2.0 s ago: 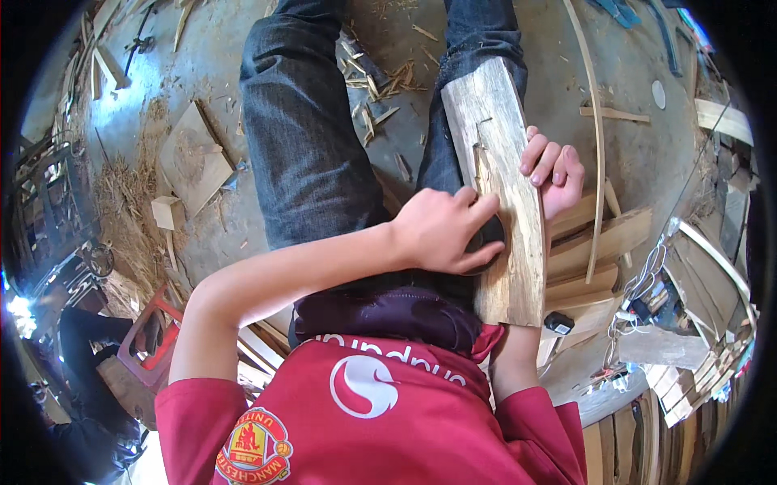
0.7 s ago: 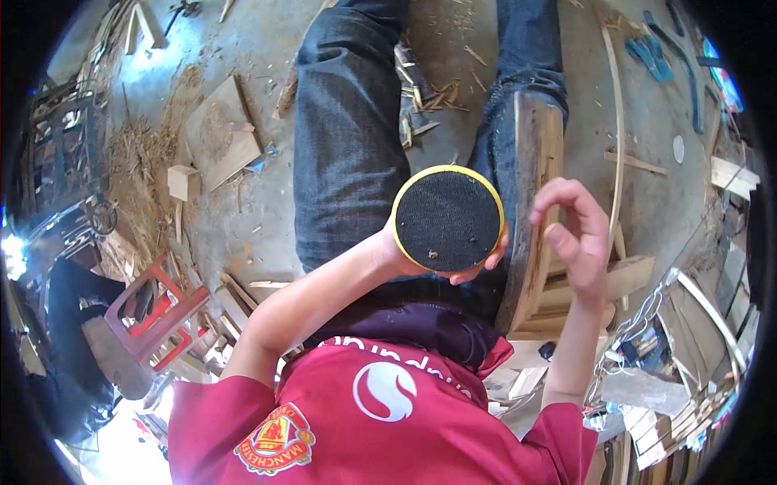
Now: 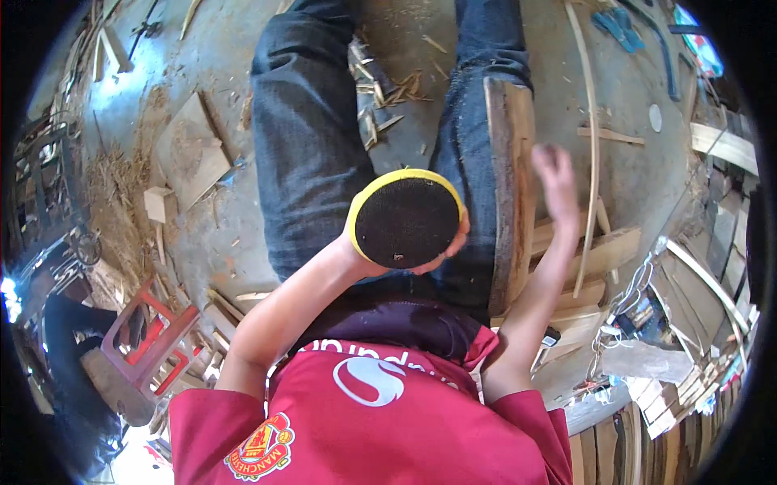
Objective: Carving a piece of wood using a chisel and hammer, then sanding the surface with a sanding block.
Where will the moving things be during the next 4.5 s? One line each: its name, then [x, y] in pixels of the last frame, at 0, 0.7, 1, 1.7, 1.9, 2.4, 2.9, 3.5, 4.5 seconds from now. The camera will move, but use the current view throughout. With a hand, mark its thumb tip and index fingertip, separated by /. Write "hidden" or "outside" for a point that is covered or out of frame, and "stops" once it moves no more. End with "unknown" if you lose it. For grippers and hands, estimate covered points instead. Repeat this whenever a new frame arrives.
grooved wooden plank: [512, 194] [532, 162] [585, 142] [535, 238] [523, 256] [499, 260] [501, 257] [516, 255] [516, 254]
round black and yellow sanding pad: [406, 221] [424, 225] [450, 247] [463, 215] [488, 241] [457, 242] [469, 252] [488, 290] [469, 243]
left hand: [413, 176]/[468, 216] [454, 241]/[445, 186] [451, 300]/[478, 199] [487, 239]/[452, 193] [500, 271]/[471, 221] [467, 267]/[444, 229] [473, 282]/[455, 237] [495, 314]/[464, 264] [473, 266]/[462, 214]
right hand: [549, 149]/[548, 144] [564, 162]/[572, 146] [610, 169]/[623, 150] [669, 269]/[612, 271] [662, 311]/[598, 298] [650, 342]/[559, 311] [647, 336]/[563, 311] [652, 341]/[566, 317] [650, 285]/[575, 291]

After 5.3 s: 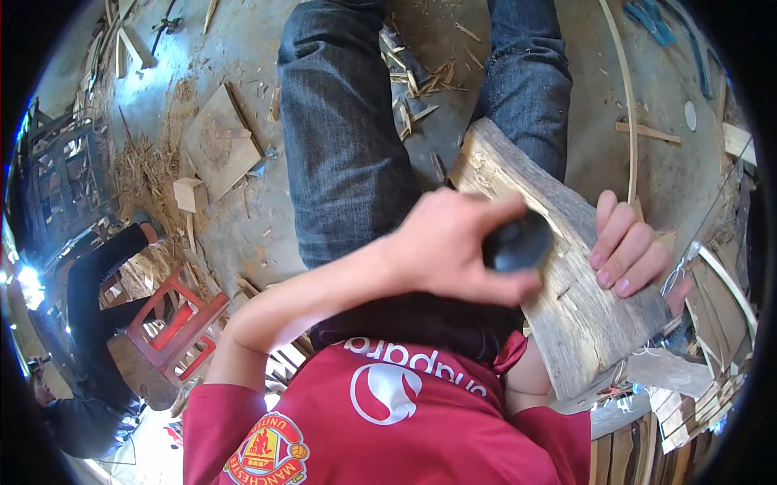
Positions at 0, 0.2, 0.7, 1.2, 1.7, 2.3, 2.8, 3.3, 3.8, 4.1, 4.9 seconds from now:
grooved wooden plank: [556, 255] [556, 249] [615, 242] hidden outside outside stops
round black and yellow sanding pad: [516, 242] [508, 236] [363, 183] [223, 245] [282, 95] [306, 94] stops
wooden-handled chisel: hidden hidden hidden [396, 46] [396, 46] [396, 46] [396, 46] [322, 23] [431, 18] [441, 38] [450, 53]
left hand: [515, 270]/[499, 219] [516, 265]/[492, 221] [390, 199]/[356, 152] [234, 234]/[217, 232] [295, 96]/[276, 99] [344, 32]/[326, 22] [367, 27]/[386, 16] [299, 38]/[292, 27] [419, 46]/[415, 17] [429, 76]/[420, 34] [317, 49]/[294, 30]
right hand: [693, 290]/[621, 295] [691, 288]/[623, 296] [718, 321]/[677, 323] unknown

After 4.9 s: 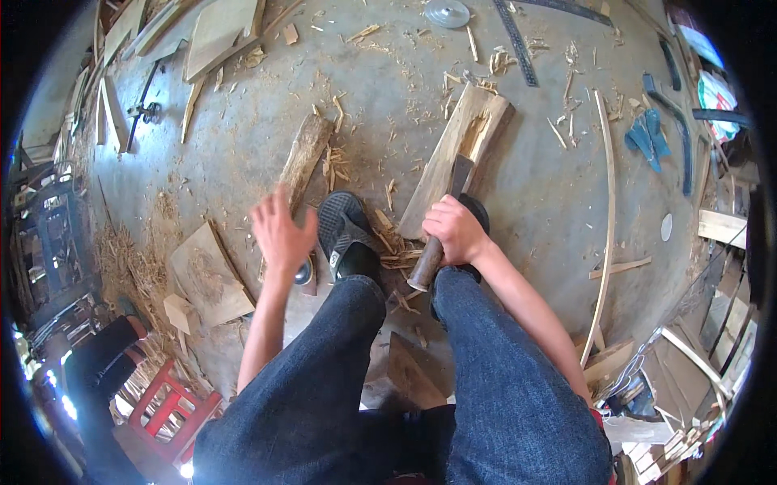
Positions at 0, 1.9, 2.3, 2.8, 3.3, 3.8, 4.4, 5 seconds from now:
wooden-handled chisel: [442, 227] [545, 164] [539, 164] [528, 159] [503, 132] [526, 163] [535, 172] [541, 155]
rough wooden club mallet: [295, 182] [340, 252] [354, 256] [377, 215] outside [457, 126] [388, 169] [407, 185]
left hand: [305, 213]/[279, 188] [331, 298]/[323, 279] [336, 299]/[330, 277] [336, 270]/[330, 241] [581, 132]/outside [426, 223]/[385, 137] [376, 242]/[349, 201] [383, 254]/[359, 203]
right hand: [428, 251]/[433, 236] [520, 144]/[532, 151] [513, 143]/[525, 150] [498, 136]/[509, 146] [474, 122]/[479, 122] [504, 151]/[511, 154] [526, 151]/[531, 166] [526, 128]/[531, 146]

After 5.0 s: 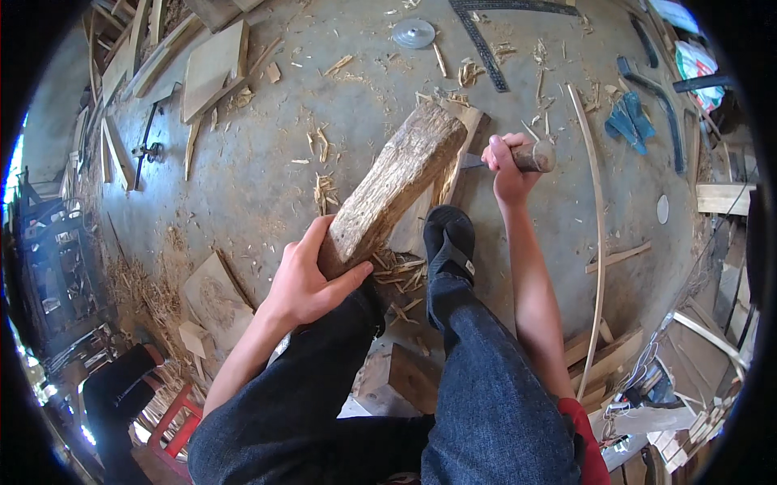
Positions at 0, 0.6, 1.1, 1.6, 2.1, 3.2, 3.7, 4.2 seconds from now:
wooden-handled chisel: [512, 159] [507, 154] [500, 150] [500, 149] [524, 164] [514, 128] [493, 114] [511, 141]
rough wooden club mallet: [379, 204] [383, 205] [413, 150] [420, 137] [413, 178] [397, 185] [476, 49] [456, 138]
left hand: [365, 267]/[342, 224] [369, 271]/[348, 230] [396, 219]/[365, 154] [416, 222]/[381, 176] [394, 261]/[364, 208] [381, 260]/[347, 211] [443, 132]/[398, 86] [427, 183]/[389, 151]
right hand: [494, 135]/[502, 151] [485, 134]/[492, 148] [469, 132]/[476, 140] [477, 133]/[484, 144] [507, 150]/[512, 158] [482, 117]/[490, 127] [462, 112]/[467, 113] [478, 117]/[486, 121]

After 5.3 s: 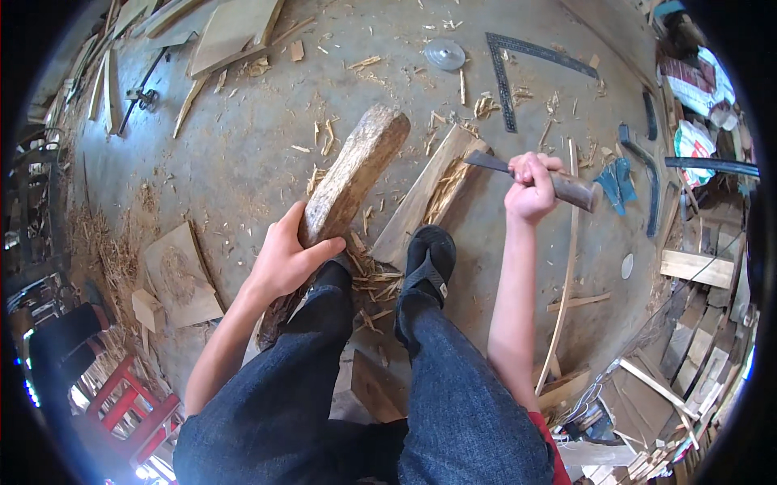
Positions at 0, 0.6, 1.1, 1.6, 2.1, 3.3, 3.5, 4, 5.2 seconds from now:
wooden-handled chisel: [534, 179] [495, 145] [489, 145] [463, 136] [458, 127] [491, 156] [481, 154] [440, 153] [416, 149]
rough wooden club mallet: [338, 200] [344, 201] [346, 192] [431, 119] [391, 96] [207, 114] [252, 148] [293, 138] [76, 171]
left hand: [339, 243]/[316, 213] [344, 244]/[319, 216] [345, 239]/[322, 213] [418, 170]/[382, 126] [379, 169]/[346, 135] [242, 207]/[226, 144] [266, 242]/[257, 200] [290, 228]/[267, 169] [181, 175]/[187, 122]
right hand: [529, 154]/[535, 169] [474, 127]/[483, 138] [463, 131]/[472, 141] [444, 133]/[446, 137] [431, 126]/[433, 126] [460, 143]/[468, 154] [450, 147]/[459, 157] [416, 150]/[422, 143] [393, 147]/[404, 141]

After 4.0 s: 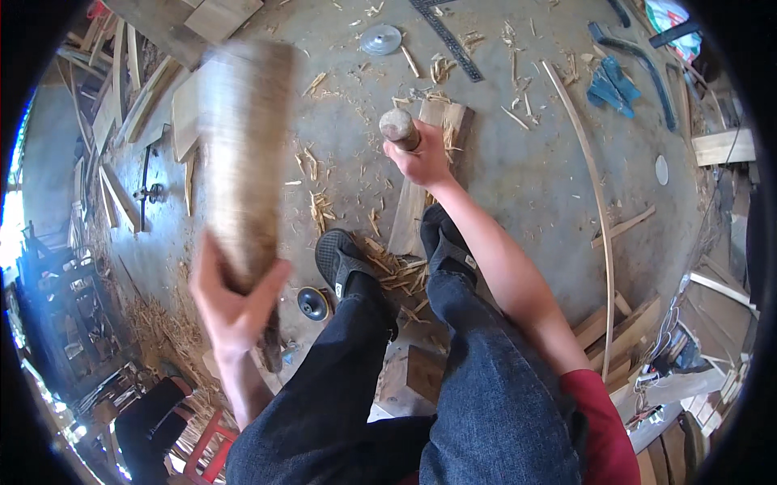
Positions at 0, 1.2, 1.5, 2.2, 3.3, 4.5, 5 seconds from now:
wooden-handled chisel: [407, 136] [383, 142] [385, 154] [378, 151] [368, 151] [360, 169] [310, 237]
rough wooden club mallet: [243, 194] [101, 284] [287, 193] [298, 201] [301, 203] [314, 252] [295, 263]
left hand: [268, 264]/[236, 225] [162, 262]/[161, 222] [313, 233]/[282, 217] [317, 251]/[294, 226] [276, 248]/[250, 244] [328, 278]/[315, 263] [308, 273]/[298, 268]
right hand: [382, 144]/[385, 135] [360, 151]/[367, 141] [362, 162]/[371, 155] [360, 163]/[368, 155] [353, 159]/[361, 154] [442, 139]/[463, 115] [335, 254]/[301, 226]

